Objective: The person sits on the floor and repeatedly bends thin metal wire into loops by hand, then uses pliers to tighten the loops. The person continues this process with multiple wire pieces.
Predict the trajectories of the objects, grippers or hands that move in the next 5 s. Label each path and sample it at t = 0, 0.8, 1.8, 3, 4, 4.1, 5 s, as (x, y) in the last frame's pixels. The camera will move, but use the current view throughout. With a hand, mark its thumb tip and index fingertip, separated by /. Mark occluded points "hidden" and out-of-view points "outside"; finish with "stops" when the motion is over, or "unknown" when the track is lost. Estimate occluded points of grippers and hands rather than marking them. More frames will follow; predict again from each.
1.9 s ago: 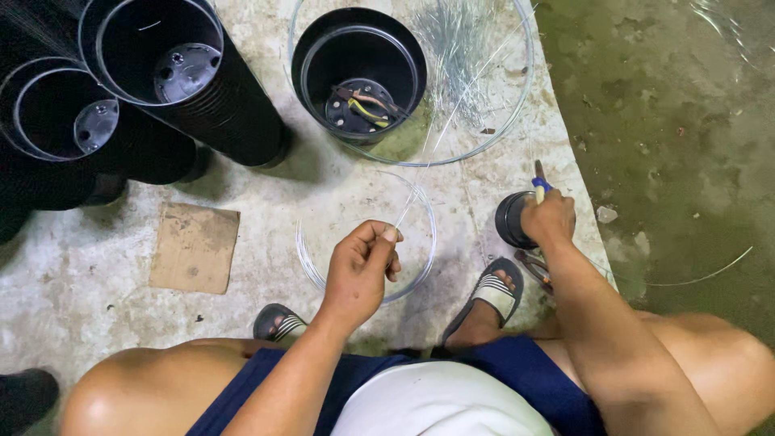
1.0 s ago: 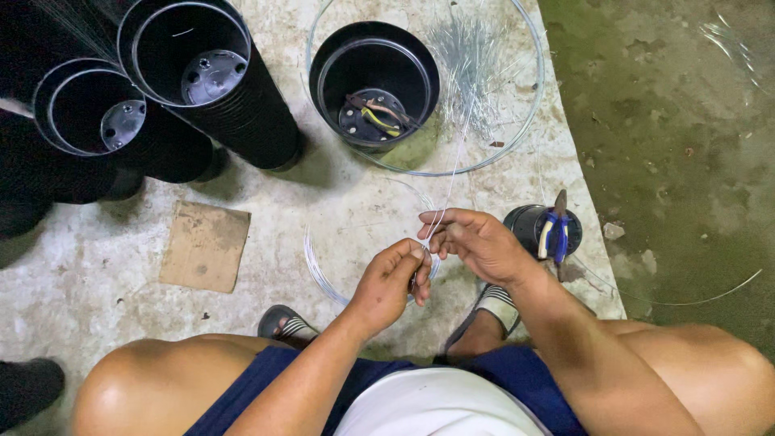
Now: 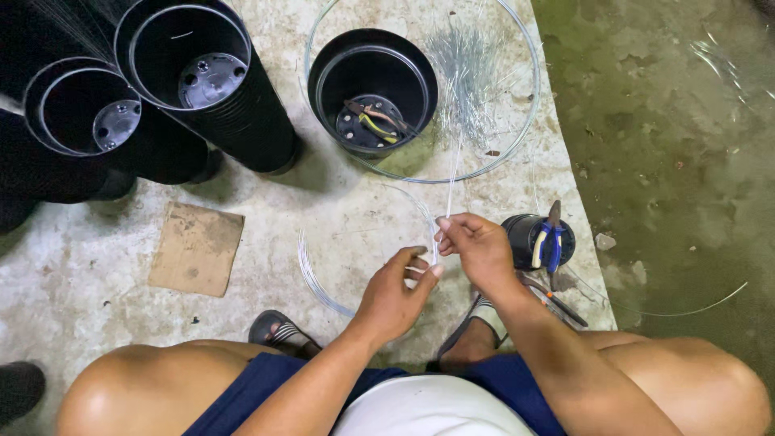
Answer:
small bunch of straight wire pieces: (451, 200) (479, 128) hidden hidden hidden hidden hidden
long thin wire strand: hidden hidden (447, 267) (467, 304) (366, 299) (375, 322) (417, 240)
left hand: (437, 273)/(425, 258) (421, 308)/(414, 263) (387, 288)/(374, 250) (323, 216)/(312, 195) (335, 211)/(345, 201) (343, 213)/(350, 204) (412, 250)/(416, 245)
right hand: (443, 223)/(439, 229) (485, 138)/(491, 142) (441, 250)/(441, 255) (560, 192)/(559, 182) (450, 257)/(434, 242) (426, 294)/(408, 289) (426, 241)/(420, 231)

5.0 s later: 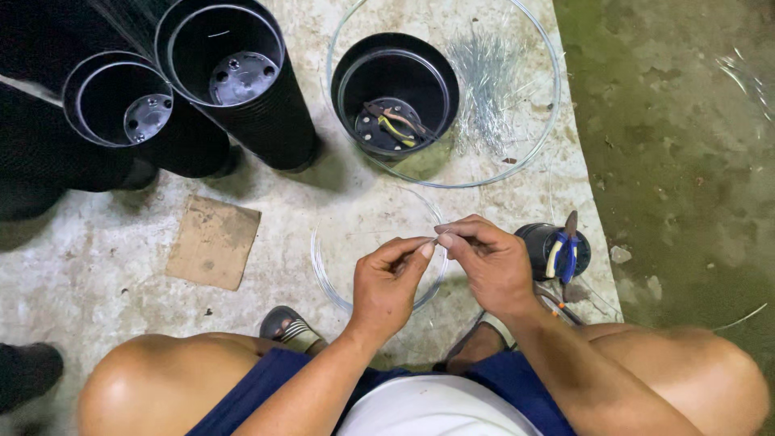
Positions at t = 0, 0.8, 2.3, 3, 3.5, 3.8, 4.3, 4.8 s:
long thin wire strand: (436, 240) (439, 246) (391, 282) (419, 271) (429, 272) (426, 273) (422, 266) (497, 237)
left hand: (431, 250)/(435, 245) (433, 256)/(441, 255) (376, 214)/(388, 215) (310, 239)/(320, 232) (289, 250)/(301, 255) (289, 249)/(298, 253) (286, 241)/(295, 246) (363, 224)/(346, 203)
right hand: (444, 242)/(439, 232) (445, 248)/(452, 229) (405, 290)/(402, 291) (491, 283)/(499, 278) (513, 281)/(525, 275) (513, 282)/(525, 276) (503, 277)/(510, 273) (482, 239)/(485, 239)

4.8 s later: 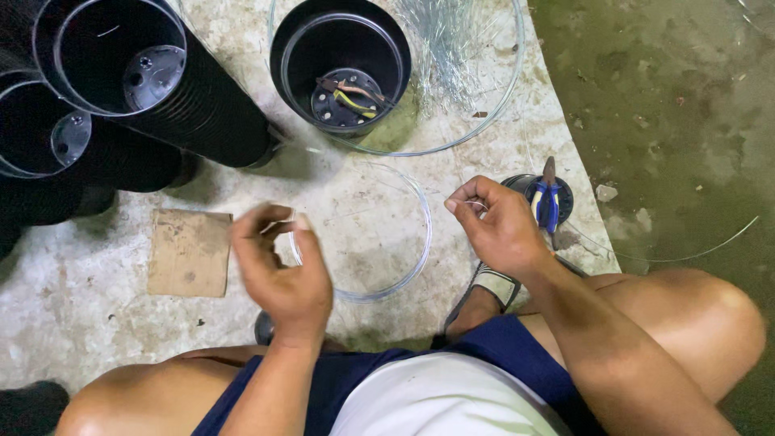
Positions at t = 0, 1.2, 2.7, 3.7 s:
long thin wire strand: (466, 202) (313, 190) (356, 192) (352, 168)
left hand: (305, 219)/(280, 201) (399, 240)/(403, 237) (403, 250)/(401, 268) (409, 263)/(405, 263)
right hand: (450, 208)/(454, 207) (422, 243)/(415, 246) (425, 297)/(416, 250) (435, 257)/(432, 267)

